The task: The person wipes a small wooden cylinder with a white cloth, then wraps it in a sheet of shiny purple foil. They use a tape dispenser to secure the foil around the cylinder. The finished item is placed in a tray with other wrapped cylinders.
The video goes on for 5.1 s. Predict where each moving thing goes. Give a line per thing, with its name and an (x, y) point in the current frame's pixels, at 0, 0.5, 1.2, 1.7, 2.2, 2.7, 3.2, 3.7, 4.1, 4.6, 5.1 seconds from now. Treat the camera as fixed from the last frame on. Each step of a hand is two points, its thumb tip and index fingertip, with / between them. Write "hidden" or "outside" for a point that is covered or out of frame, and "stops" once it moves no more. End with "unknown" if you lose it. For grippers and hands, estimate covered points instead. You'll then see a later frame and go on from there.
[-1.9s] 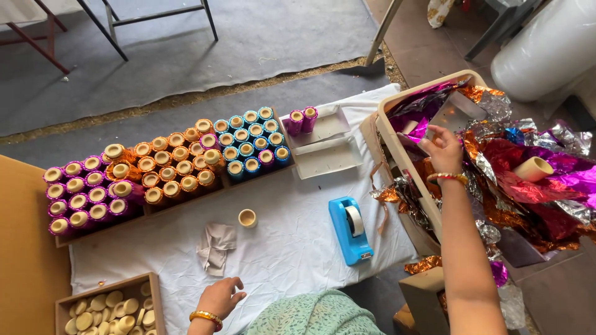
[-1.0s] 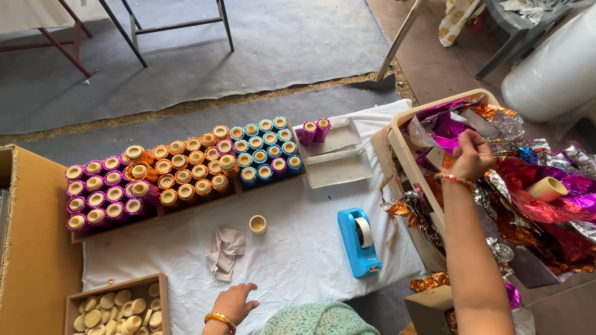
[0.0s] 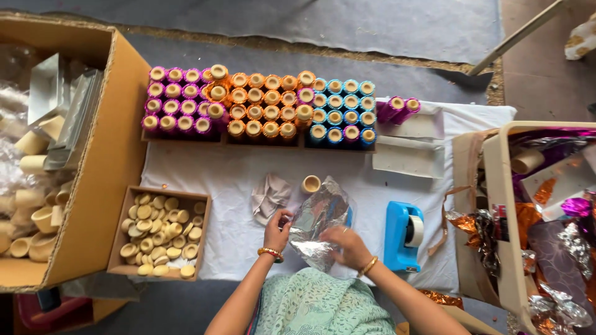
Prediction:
small wooden cylinder: (311, 185) (311, 182) (346, 172) (316, 196) (322, 207) (323, 207) (325, 206) (327, 210) (326, 208) (326, 204) (328, 203)
purple and silver foil sheet: (319, 223) (314, 230) (319, 210) (323, 181) (323, 187) (321, 187) (319, 187) stops
left hand: (292, 222)/(291, 213) (284, 234)/(300, 225) (286, 222)/(299, 211) (297, 211)/(304, 196) (296, 215)/(300, 202) (301, 220)/(304, 212) (300, 222)/(305, 218) (300, 223)/(304, 219) (298, 220)/(303, 215) (315, 223)/(325, 215) (330, 220)/(335, 210)
right hand: (332, 251)/(323, 240) (312, 189)/(314, 170) (348, 183)/(355, 170) (317, 207)/(313, 185) (330, 219)/(325, 200) (336, 220)/(332, 202) (335, 220)/(333, 199) (340, 220)/(335, 203) (339, 237)/(333, 201) (336, 216)/(335, 200) (337, 218)/(335, 200)

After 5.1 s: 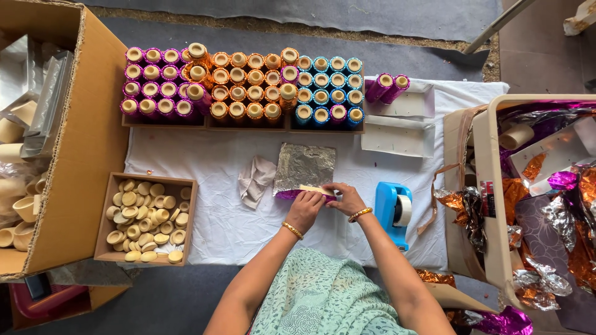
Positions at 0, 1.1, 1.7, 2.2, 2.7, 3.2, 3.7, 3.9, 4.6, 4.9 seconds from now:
purple and silver foil sheet: (304, 171) (304, 170) (301, 176) (300, 178) (300, 179) (301, 184) (301, 192) stops
left hand: (319, 207)/(324, 196) (317, 186)/(321, 179) (314, 193)/(316, 182) (314, 196)/(317, 176) (315, 197)/(314, 180) (314, 204)/(313, 186) (307, 217)/(305, 195) (305, 215)/(297, 196) (306, 205)/(310, 192) (304, 198)/(306, 191)
right hand: (326, 205)/(324, 186) (344, 190)/(328, 177) (342, 185)/(327, 166) (340, 185)/(324, 167) (339, 187)/(324, 169) (330, 193)/(322, 174) (326, 208)/(320, 192) (326, 204)/(317, 190) (329, 186)/(311, 179) (328, 185)/(311, 179)

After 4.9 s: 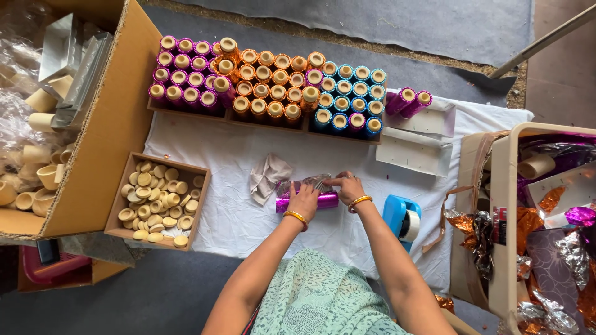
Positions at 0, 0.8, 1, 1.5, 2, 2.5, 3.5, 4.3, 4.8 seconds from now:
left hand: (313, 200)/(317, 193) (311, 197)/(311, 189) (309, 181)/(311, 171) (313, 187)/(311, 183) (314, 185)/(313, 183) (314, 186)/(314, 182) (316, 205)/(316, 196) (315, 203)/(316, 194) (301, 206)/(301, 192)
right hand: (339, 190)/(323, 181) (322, 208)/(319, 197) (322, 208)/(319, 197) (321, 205)/(318, 197) (321, 203)/(318, 190) (323, 208)/(327, 187) (330, 189)/(329, 175) (323, 202)/(316, 184) (320, 203)/(312, 185)

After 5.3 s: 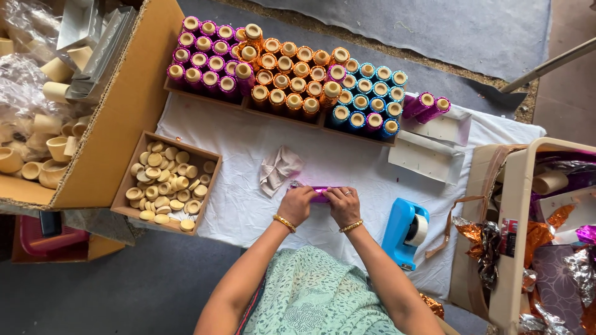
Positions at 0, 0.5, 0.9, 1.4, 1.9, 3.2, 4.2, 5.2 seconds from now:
strip of clear tape: hidden hidden hidden hidden hidden (402, 277) (338, 189) hidden
left hand: (309, 200)/(316, 195) (312, 197)/(310, 189) (317, 191)/(316, 181) (319, 195)/(318, 189) (314, 195)/(321, 188) (323, 197)/(329, 183) (319, 195)/(325, 181) (318, 194)/(323, 182)
right hand: (329, 200)/(324, 192) (330, 201)/(325, 193) (331, 201)/(325, 193) (330, 201)/(325, 193) (329, 200)/(325, 188) (404, 278)/(400, 282) (336, 191)/(338, 191) (334, 187)/(335, 189)

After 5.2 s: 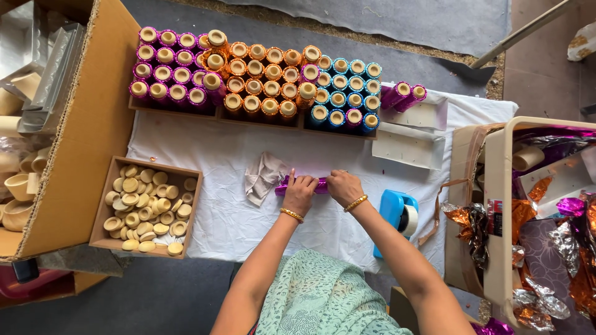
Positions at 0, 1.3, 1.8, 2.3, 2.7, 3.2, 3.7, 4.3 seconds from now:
strip of clear tape: hidden (399, 261) (403, 244) (397, 260) (391, 271) (332, 189) hidden hidden
right hand: (328, 182)/(330, 184) (403, 265)/(400, 265) (404, 254)/(403, 255) (397, 262)/(416, 265) (390, 272)/(397, 268) (334, 194)/(334, 190) (327, 183)/(326, 172) (327, 181)/(320, 166)

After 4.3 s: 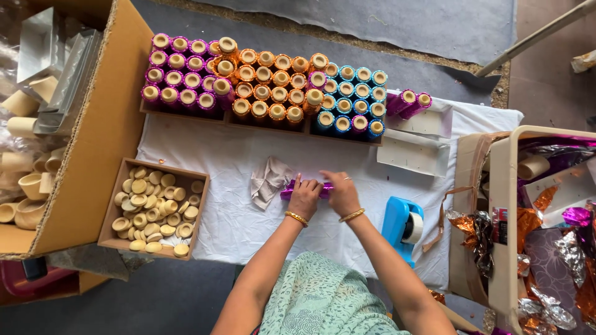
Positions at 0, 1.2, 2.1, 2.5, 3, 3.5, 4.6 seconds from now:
left hand: (318, 195)/(321, 185) (259, 196)/(254, 182) (314, 184)/(309, 176) (316, 191)/(317, 184) (317, 187)/(318, 176) (316, 184)/(320, 180) (320, 187)/(317, 181)
right hand: (332, 185)/(326, 170) (317, 197)/(315, 179) stops

